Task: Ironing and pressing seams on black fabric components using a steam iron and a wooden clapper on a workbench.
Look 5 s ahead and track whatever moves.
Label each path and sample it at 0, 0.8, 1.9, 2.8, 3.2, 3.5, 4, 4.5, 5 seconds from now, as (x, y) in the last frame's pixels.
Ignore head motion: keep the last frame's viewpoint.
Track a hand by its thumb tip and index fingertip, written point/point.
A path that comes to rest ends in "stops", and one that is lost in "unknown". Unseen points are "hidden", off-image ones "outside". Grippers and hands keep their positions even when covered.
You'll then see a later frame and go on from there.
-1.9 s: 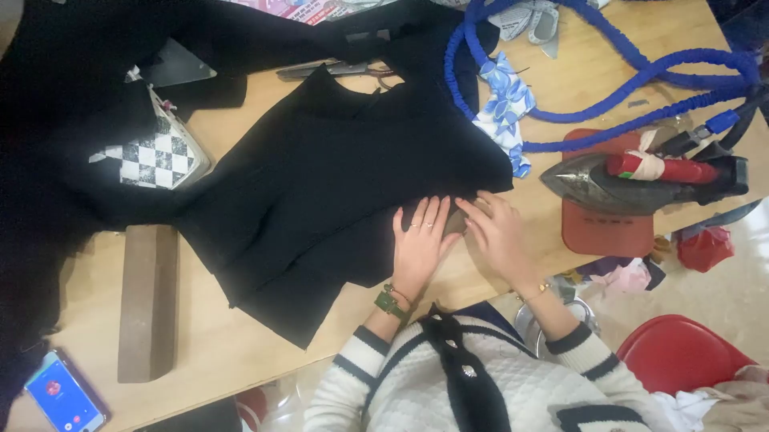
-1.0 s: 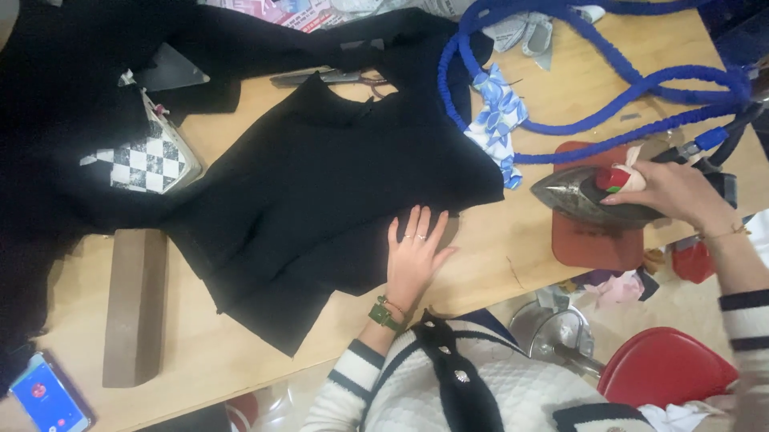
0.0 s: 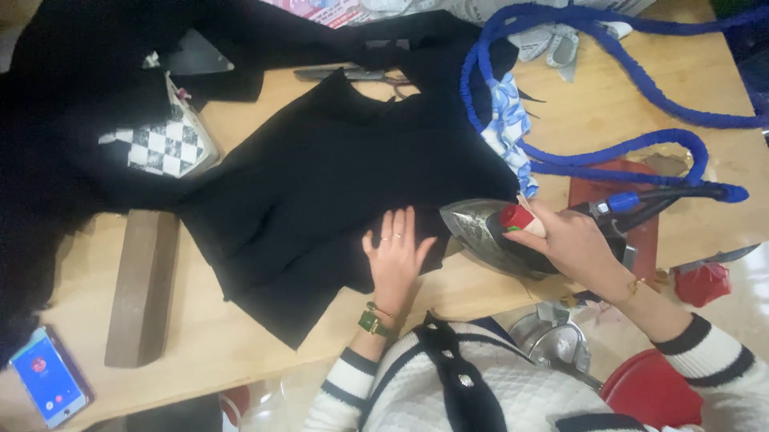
steam iron with red handle: (529, 236) (444, 230) (487, 231) (353, 253) (450, 238) (500, 242) (390, 242) (364, 240) (509, 255)
wooden clapper block: (143, 288) (143, 288) (143, 288) (140, 292) (142, 290) (141, 290) (141, 291) (143, 290) (150, 272)
left hand: (435, 240)/(412, 211) (365, 256)/(336, 229) (318, 263)/(303, 243) (168, 257)/(128, 256) (169, 264)/(122, 253) (170, 264)/(120, 251) (175, 263)/(120, 247) (178, 265)/(123, 249) (173, 252)/(108, 236)
right hand: (505, 238)/(525, 217) (414, 234)/(435, 211) (479, 225)/(487, 187) (317, 264)/(327, 232) (432, 236)/(450, 209) (493, 235)/(505, 205) (361, 252)/(369, 215) (324, 246)/(336, 210) (494, 239)/(509, 191)

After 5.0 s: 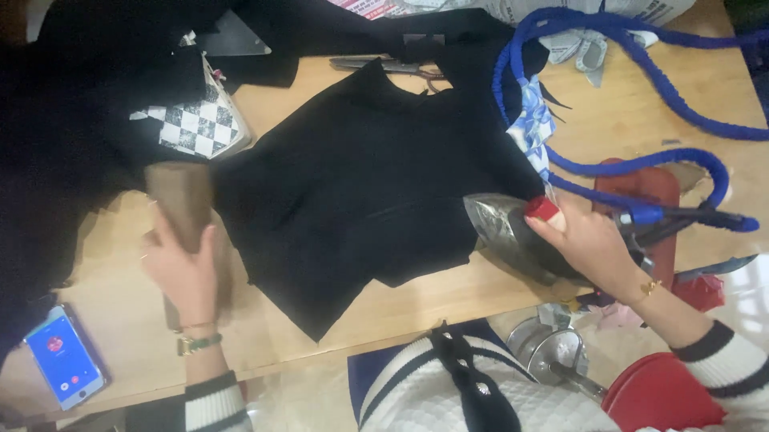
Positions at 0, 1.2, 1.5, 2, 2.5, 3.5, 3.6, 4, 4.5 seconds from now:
steam iron with red handle: (553, 240) (560, 232) (525, 221) (522, 229) (578, 246) (658, 227) stops
wooden clapper block: (186, 244) (354, 214) (294, 255) (314, 258) (369, 227) (447, 202) (412, 197) (184, 278) (164, 293)
left hand: (210, 225)/(150, 203) (386, 225)/(374, 177) (326, 250)/(292, 210) (346, 255)/(313, 213) (396, 238)/(383, 186) (465, 226)/(497, 185) (438, 218)/(458, 172) (225, 256)/(179, 226) (207, 262)/(161, 240)
right hand: (531, 227)/(549, 181) (529, 223)/(551, 214) (484, 223)/(504, 200) (482, 240)/(495, 212) (543, 263)/(556, 239) (654, 216)/(671, 201) (654, 215)/(669, 194) (519, 179)/(515, 165) (457, 165)/(466, 162)

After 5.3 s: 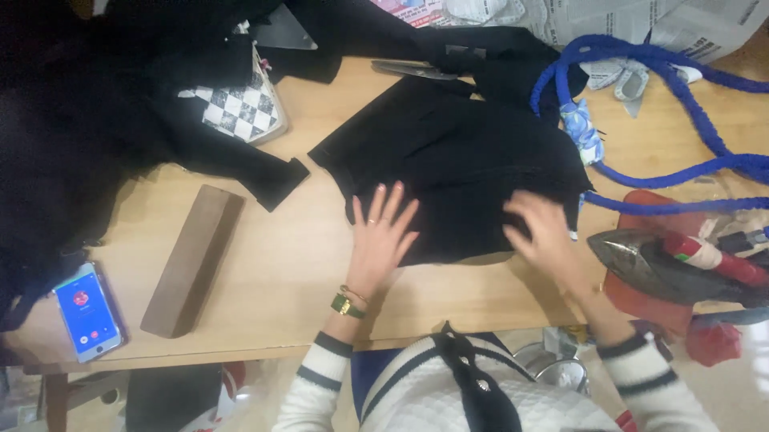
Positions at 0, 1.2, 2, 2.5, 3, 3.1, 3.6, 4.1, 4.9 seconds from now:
steam iron with red handle: (679, 264) (679, 264) (679, 264) (683, 266) (589, 260) (556, 247) (467, 241) (438, 244) (443, 242)
black sleeveless garment piece: (457, 174) (470, 199) (466, 196) (468, 196) (466, 193) (464, 191) stops
left hand: (419, 232)/(418, 202) (434, 183)/(436, 154) (431, 203)/(426, 174) (467, 243)/(451, 216) (437, 252)/(415, 221) (426, 252)/(404, 222) (399, 258)/(377, 228) (249, 225)/(211, 217) (234, 229)/(189, 211)
right hand: (505, 230)/(505, 206) (526, 253)/(533, 229) (659, 266)/(717, 219) (675, 261)/(697, 257) (582, 265)/(581, 212) (543, 251)/(542, 205) (439, 245)/(457, 219) (408, 246)/(420, 216) (407, 248)/(423, 218)

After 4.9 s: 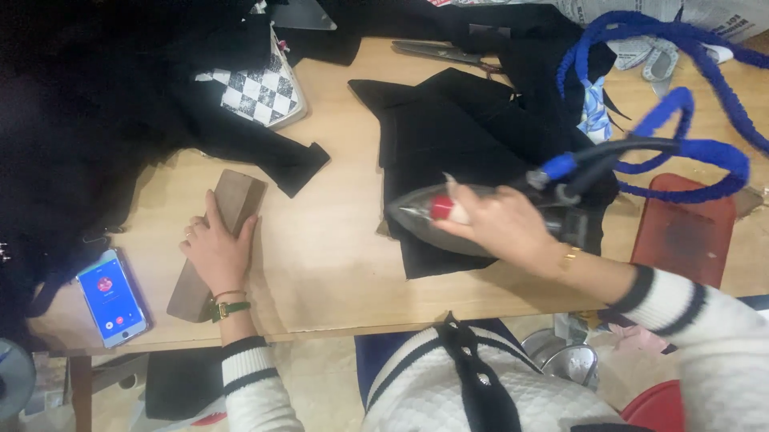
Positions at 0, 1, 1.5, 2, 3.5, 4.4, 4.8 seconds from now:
steam iron with red handle: (481, 220) (519, 222) (474, 217) (443, 213) (725, 257) (733, 258) (733, 258)
wooden clapper block: (216, 246) (223, 240) (223, 238) (225, 238) (461, 202) (284, 230) (285, 231)
black sleeveless garment piece: (487, 170) (487, 170) (487, 170) (487, 170) (487, 170) (487, 175) (503, 173)
left hand: (255, 212)/(210, 193) (260, 208)/(216, 190) (261, 205)/(216, 187) (264, 206)/(218, 188) (490, 225)/(505, 178) (322, 211)/(288, 180) (443, 199)/(447, 174)
right hand: (436, 229)/(451, 198) (481, 229)/(500, 199) (425, 232)/(438, 199) (383, 227)/(397, 200) (742, 234)/(748, 237) (538, 184)/(542, 188) (569, 180)/(573, 185)

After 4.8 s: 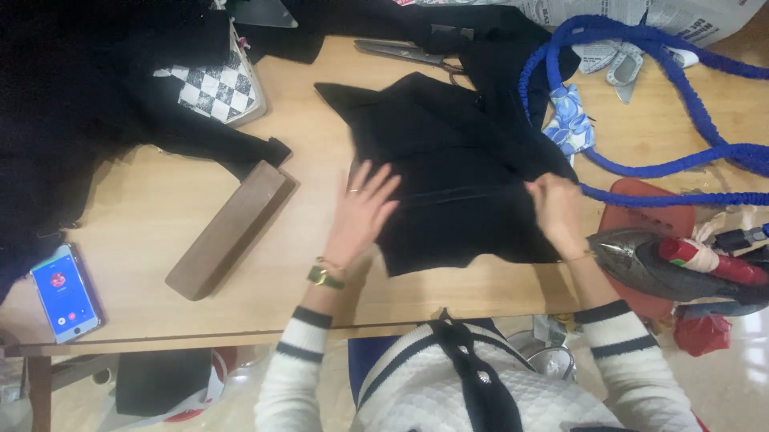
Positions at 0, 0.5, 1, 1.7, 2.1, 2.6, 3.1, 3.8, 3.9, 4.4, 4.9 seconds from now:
steam iron with red handle: (681, 266) (678, 262) (639, 285) (442, 227) (464, 228) (449, 227) (467, 220) (545, 243) (561, 249) (665, 277) (681, 263)
wooden clapper block: (232, 230) (232, 230) (232, 230) (222, 233) (223, 231) (225, 232) (226, 233) (361, 222) (388, 220) (390, 215) (277, 219)
black sleeveless garment piece: (459, 178) (480, 180) stops
left hand: (397, 203)/(401, 178) (422, 232)/(412, 179) (408, 244)/(394, 186) (265, 229)/(222, 200) (265, 223)/(219, 201) (268, 223)/(221, 201) (267, 224)/(219, 201) (394, 239)/(382, 191) (417, 236)/(412, 189) (417, 232)/(416, 185) (310, 220)/(277, 181)
right hand: (528, 185)/(533, 190) (640, 274)/(658, 231) (619, 282)/(640, 241) (409, 230)/(421, 209) (434, 233)/(450, 211) (414, 229)/(426, 208) (432, 219)/(445, 197) (517, 245)/(532, 220) (540, 253)/(547, 227) (656, 258)/(668, 255) (666, 262)/(682, 254)

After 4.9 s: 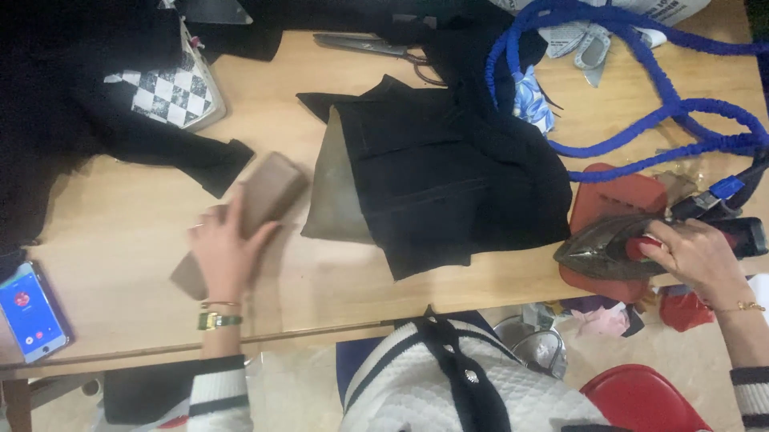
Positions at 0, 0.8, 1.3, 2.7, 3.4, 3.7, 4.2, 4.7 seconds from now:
wooden clapper block: (239, 226) (186, 231) stops
black sleeveless garment piece: (454, 178) (454, 178) (424, 181) (410, 202) (405, 203) (407, 196) (412, 182) (411, 184)
left hand: (277, 223)/(240, 185) (334, 189)/(312, 165) (333, 174)/(321, 168) (305, 212)/(285, 201) (316, 176)/(299, 158) (317, 174)/(304, 155) (414, 238)/(408, 199) (416, 250)/(409, 210)
right hand: (640, 246)/(655, 238) (456, 282)/(462, 251) (414, 281)/(410, 270) (526, 237)/(536, 225) (476, 169)/(476, 163) (461, 158)/(466, 155) (434, 229)/(436, 198) (538, 241)/(552, 211)

